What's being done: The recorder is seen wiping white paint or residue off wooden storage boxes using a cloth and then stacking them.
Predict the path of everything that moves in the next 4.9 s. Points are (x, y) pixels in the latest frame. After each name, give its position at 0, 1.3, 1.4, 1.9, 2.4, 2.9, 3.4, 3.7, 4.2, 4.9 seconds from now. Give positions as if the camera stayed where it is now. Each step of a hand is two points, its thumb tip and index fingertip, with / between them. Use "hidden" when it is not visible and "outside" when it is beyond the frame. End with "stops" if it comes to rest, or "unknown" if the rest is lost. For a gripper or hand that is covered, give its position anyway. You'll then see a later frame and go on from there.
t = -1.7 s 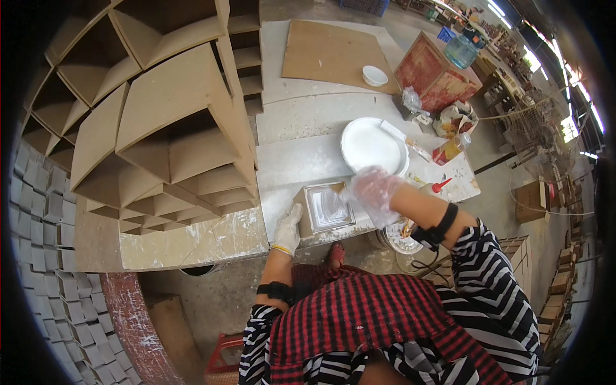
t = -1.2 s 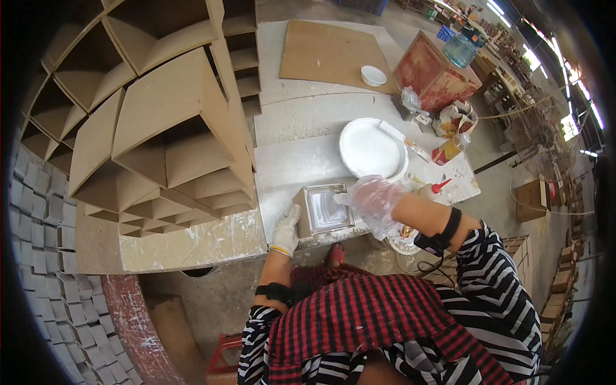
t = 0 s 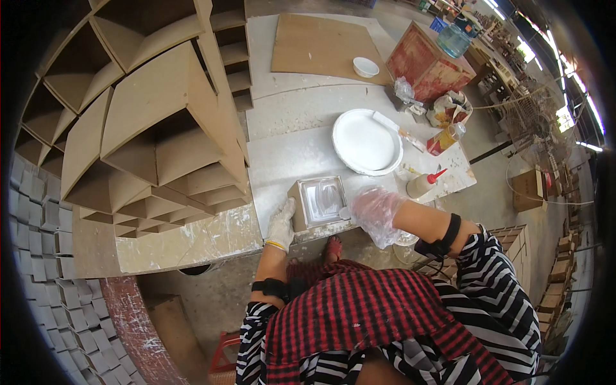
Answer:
small square wooden box: (319, 203) (316, 203) (315, 203) (315, 202) (316, 206) (314, 205) (313, 205) (310, 206) (303, 185) (302, 189)
paint-soaked light green cloth: (348, 211) (356, 208) (351, 207) (321, 222) (326, 185) (320, 203) (319, 218) (359, 189) (338, 156) (347, 199)
left hand: (291, 199)/(294, 194) (292, 200)/(295, 196) (290, 200)/(293, 196) (291, 200)/(294, 194) (293, 198)/(295, 193) (292, 199)/(294, 194) (292, 200)/(298, 196) (294, 196)/(294, 187) (319, 210)/(322, 190) (320, 222)/(312, 192)
right hand: (368, 222)/(347, 204) (366, 223)/(349, 209) (354, 222)/(343, 205) (330, 232)/(320, 228) (346, 215)/(317, 186) (335, 224)/(315, 213) (335, 242)/(318, 221) (357, 188)/(352, 177) (340, 170)/(329, 147) (358, 238)/(338, 202)

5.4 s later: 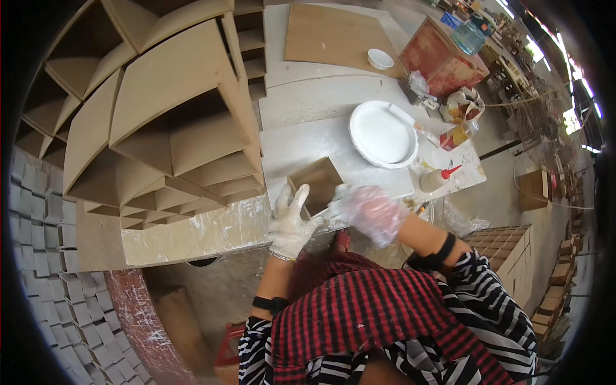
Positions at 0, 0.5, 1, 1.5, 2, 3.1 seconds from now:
small square wooden box: (317, 188) (305, 205) (315, 193) (321, 182) (316, 178) (321, 179)
paint-soaked light green cloth: (340, 203) (292, 177) (318, 175) (337, 148) (360, 148) (378, 159)
left hand: (319, 217)/(304, 186) (326, 215)/(289, 188) (321, 217)/(292, 194) (338, 211)/(335, 189) (336, 187)/(333, 186) (304, 168)/(319, 155)
right hand: (354, 221)/(338, 211) (299, 188)/(294, 180) (331, 192)/(323, 187) (344, 154)/(342, 150) (369, 161)/(350, 143) (375, 203)/(373, 166)

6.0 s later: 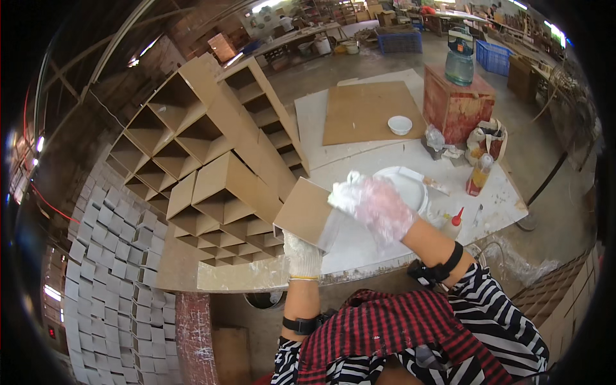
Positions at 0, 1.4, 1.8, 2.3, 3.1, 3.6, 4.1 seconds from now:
small square wooden box: (308, 214) (329, 259) (338, 245) (348, 227) (339, 245) (335, 247) (328, 239)
paint-soaked light green cloth: (346, 194) (404, 203) (414, 202) (373, 228) (326, 215) (312, 207) (337, 189)
left hand: (294, 216)/(305, 200) (305, 258)/(317, 247) (309, 241)/(323, 233) (327, 215)/(343, 212) (313, 224)/(327, 222) (311, 225)/(328, 225) (308, 237)/(320, 225)
right hand: (352, 220)/(342, 211) (408, 212)/(405, 207) (408, 198)/(404, 191) (386, 232)/(366, 225) (341, 224)/(314, 214) (330, 228)/(301, 210) (340, 192)/(326, 176)

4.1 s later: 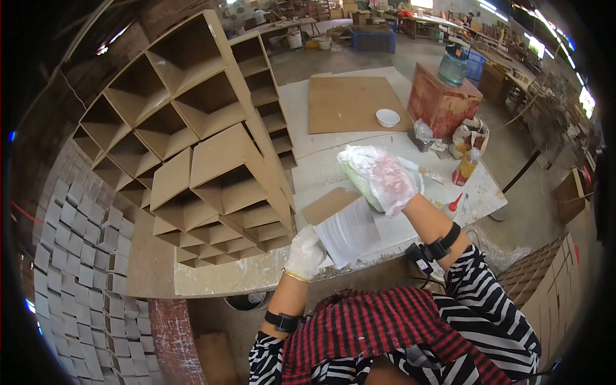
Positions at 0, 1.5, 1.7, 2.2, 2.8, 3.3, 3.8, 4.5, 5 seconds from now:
small square wooden box: (341, 226) (325, 223) (326, 228) (343, 241) (344, 244) (338, 248) (338, 246) (341, 238) (309, 231)
paint-soaked light green cloth: (356, 171) (368, 208) (352, 212) (341, 194) (324, 190) (330, 184) (330, 191) (360, 183) (343, 203)
left hand: (320, 225)/(330, 211) (295, 215)/(317, 203) (313, 216)/(333, 206) (311, 221)/(336, 219) (310, 221)/(330, 216) (306, 225)/(328, 221) (308, 222)/(330, 217) (313, 234)/(328, 223) (294, 231)/(311, 219)
right hand: (359, 175)/(344, 158) (377, 220)/(362, 206) (365, 230)/(347, 224) (347, 205)/(330, 202) (352, 228)/(316, 207) (342, 206)/(320, 194) (343, 219)/(318, 208) (360, 185)/(349, 169) (348, 216)/(331, 208)

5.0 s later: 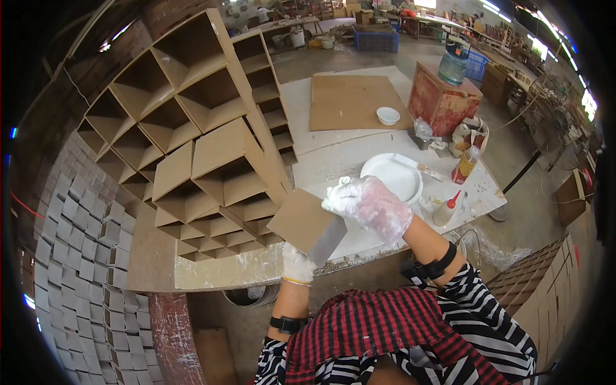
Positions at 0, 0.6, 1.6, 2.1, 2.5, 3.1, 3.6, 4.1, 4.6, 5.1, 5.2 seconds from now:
small square wooden box: (307, 225) (310, 218) (318, 223) (322, 250) (329, 250) (315, 261) (332, 244) (335, 247) (332, 238) (329, 229) (334, 236)
paint-soaked light green cloth: (340, 197) (337, 214) (340, 234) (312, 233) (303, 221) (272, 241) (308, 201) (314, 180) (329, 181) (347, 189) (341, 194)
left hand: (292, 225)/(308, 213) (291, 214)/(305, 203) (297, 216)/(314, 206) (297, 223)/(311, 218) (305, 222)/(322, 217) (270, 240)/(282, 228) (304, 219)/(324, 214) (304, 223)/(322, 220) unknown
right hand: (345, 209)/(328, 202) (345, 233)/(333, 224) (351, 235)/(333, 233) (328, 246)/(301, 241) (330, 240)/(301, 228) (299, 257)/(277, 253) (326, 221)/(300, 215) (328, 206)/(301, 199) (338, 201)/(315, 196) (345, 191)/(331, 174) (339, 202)/(323, 190)

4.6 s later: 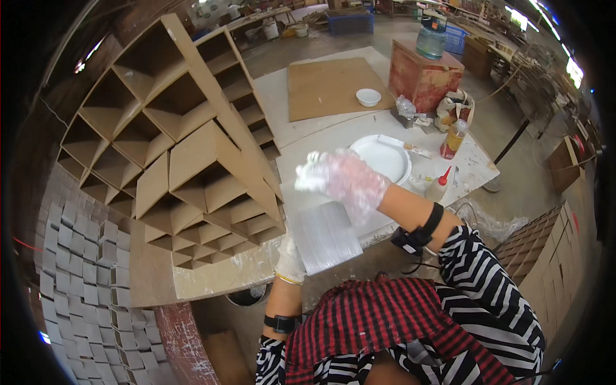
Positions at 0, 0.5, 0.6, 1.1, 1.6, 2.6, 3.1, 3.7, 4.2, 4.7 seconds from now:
small square wooden box: (324, 230) (320, 221) (325, 228) (304, 206) (296, 211) (305, 206) (320, 229) (331, 232) (326, 228) (330, 239)
paint-soaked light green cloth: (312, 173) (332, 179) (326, 185) (314, 245) (327, 201) (321, 231) (303, 226) (297, 161) (315, 166) (315, 156)
right hand: (324, 192)/(300, 191) (330, 181)/(313, 166) (325, 194)/(307, 183) (330, 254)/(315, 243) (337, 221)/(322, 209) (344, 242)/(314, 226) (342, 246)/(296, 234) (311, 178)/(299, 174) (325, 187)/(310, 176) (332, 172)/(302, 159)

